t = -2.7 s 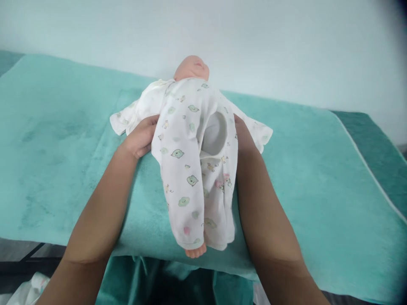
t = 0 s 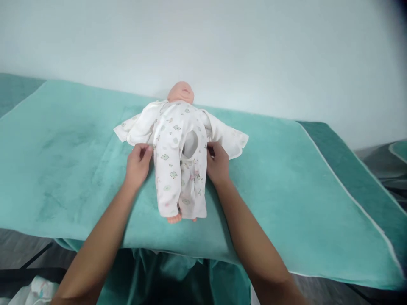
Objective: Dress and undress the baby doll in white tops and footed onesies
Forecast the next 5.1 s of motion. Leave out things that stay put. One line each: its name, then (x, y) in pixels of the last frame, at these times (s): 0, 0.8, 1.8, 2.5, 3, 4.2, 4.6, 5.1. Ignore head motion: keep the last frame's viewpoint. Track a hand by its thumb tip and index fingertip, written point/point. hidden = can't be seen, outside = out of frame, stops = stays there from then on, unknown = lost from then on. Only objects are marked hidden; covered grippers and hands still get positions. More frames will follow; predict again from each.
white printed baby top: (147, 120) (147, 120) (147, 120) (148, 122) (148, 125) (149, 139) (150, 135) (185, 141)
white printed baby pants: (181, 159) (180, 165) (183, 167) (182, 174) stops
left hand: (151, 148)/(151, 151) (159, 225)/(167, 219) (187, 224)/(192, 223) (160, 153)/(165, 146) (165, 155)/(169, 148) (139, 145)/(136, 142) (147, 135)/(147, 138) (174, 110)/(176, 116)
right hand: (205, 149)/(203, 149) (175, 220)/(172, 223) (201, 229)/(200, 230) (197, 161)/(193, 159) (203, 171)/(204, 176) (220, 146)/(226, 148) (225, 148)/(235, 147) (219, 122)/(215, 123)

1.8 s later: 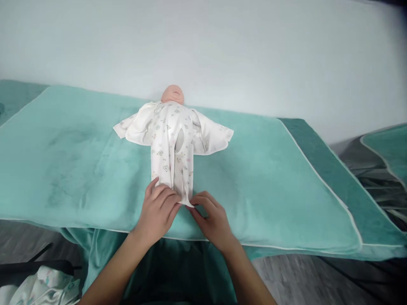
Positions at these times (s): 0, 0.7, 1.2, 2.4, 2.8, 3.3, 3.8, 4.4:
white printed baby top: (143, 123) (144, 122) (145, 124) (146, 138) (147, 134) (177, 139) (173, 148) (174, 148)
left hand: (179, 202)/(183, 201) (156, 147)/(160, 142) (160, 150)/(164, 144) (137, 141)/(134, 139) (143, 130)/(143, 133) (165, 108)/(167, 113) (164, 106)/(165, 101) (167, 110)/(170, 110)
right hand: (191, 205)/(189, 205) (189, 153)/(185, 152) (193, 160)/(194, 164) (209, 140)/(214, 142) (213, 142)/(222, 141) (202, 116)/(200, 118) (169, 111)/(179, 116) (178, 106)/(179, 109)

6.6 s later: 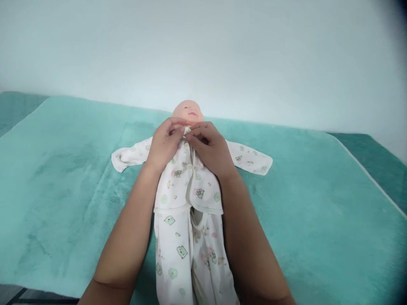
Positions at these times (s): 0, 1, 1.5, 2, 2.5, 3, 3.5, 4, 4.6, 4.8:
left hand: (184, 129)/(188, 124) (179, 151)/(190, 133) (179, 152)/(190, 133) (186, 149)/(188, 148) (186, 150)/(188, 151) (186, 148)/(188, 152) (186, 150)/(188, 153) (185, 153)/(188, 154) (178, 151)/(179, 146) (181, 156)/(183, 159)
right hand: (189, 137)/(187, 139) (190, 153)/(188, 146) (186, 151)/(186, 138) (194, 151)/(194, 150) (194, 149)/(195, 151) (190, 155)/(192, 153) (186, 160)/(190, 152) (191, 160)/(191, 153) (196, 153)/(198, 150) (190, 171)/(205, 179)

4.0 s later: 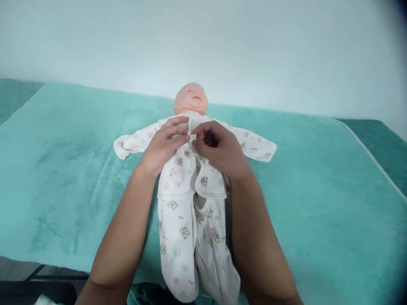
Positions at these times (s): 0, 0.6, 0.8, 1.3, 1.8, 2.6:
left hand: (188, 138)/(191, 138) (181, 135)/(182, 130) (185, 140)/(187, 143) (196, 158)/(194, 161) (198, 154)/(198, 155) (200, 155)/(195, 151)
right hand: (194, 145)/(194, 137) (200, 137)/(202, 134) (193, 155)/(209, 163) (203, 154)/(206, 159) (201, 160)/(202, 164) (196, 160)/(196, 156)

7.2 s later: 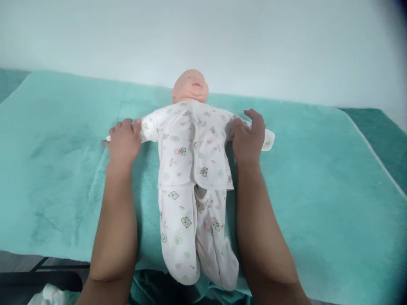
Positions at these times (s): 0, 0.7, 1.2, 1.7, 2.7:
white printed baby top: (193, 143) (193, 142) (190, 134) stops
left hand: (138, 121)/(138, 124) (147, 119)/(144, 118) (162, 153)/(165, 150) (175, 262)/(164, 237) (210, 287)/(217, 278)
right hand: (237, 121)/(241, 112) (217, 120)/(214, 110) (206, 183)/(197, 174) (192, 278)/(184, 272) (231, 284)/(229, 284)

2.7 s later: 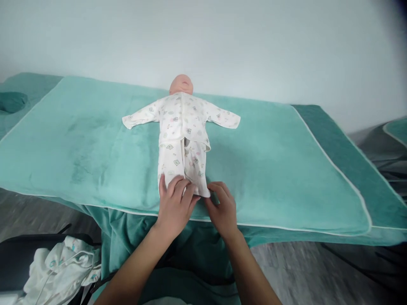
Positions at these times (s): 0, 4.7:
right hand: (206, 193)/(203, 189) (214, 172)/(209, 169)

